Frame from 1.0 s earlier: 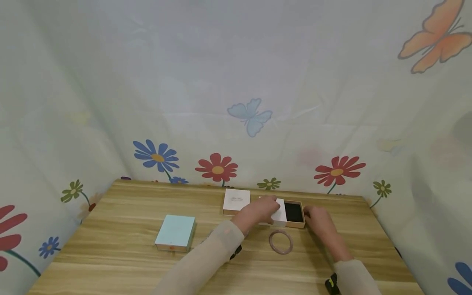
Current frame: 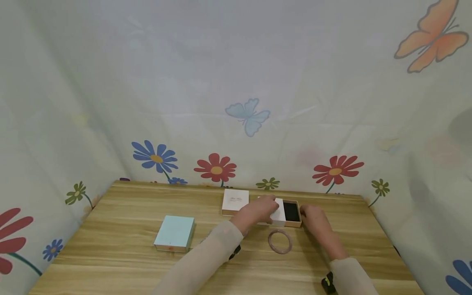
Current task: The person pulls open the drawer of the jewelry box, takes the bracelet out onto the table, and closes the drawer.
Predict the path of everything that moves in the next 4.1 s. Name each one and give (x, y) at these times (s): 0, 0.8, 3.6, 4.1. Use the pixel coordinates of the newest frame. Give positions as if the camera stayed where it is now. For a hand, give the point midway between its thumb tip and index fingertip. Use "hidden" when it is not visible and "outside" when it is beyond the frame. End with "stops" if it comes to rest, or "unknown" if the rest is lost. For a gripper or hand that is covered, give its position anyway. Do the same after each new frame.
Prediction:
right hand: (295, 213) (290, 213) (281, 213) (283, 215)

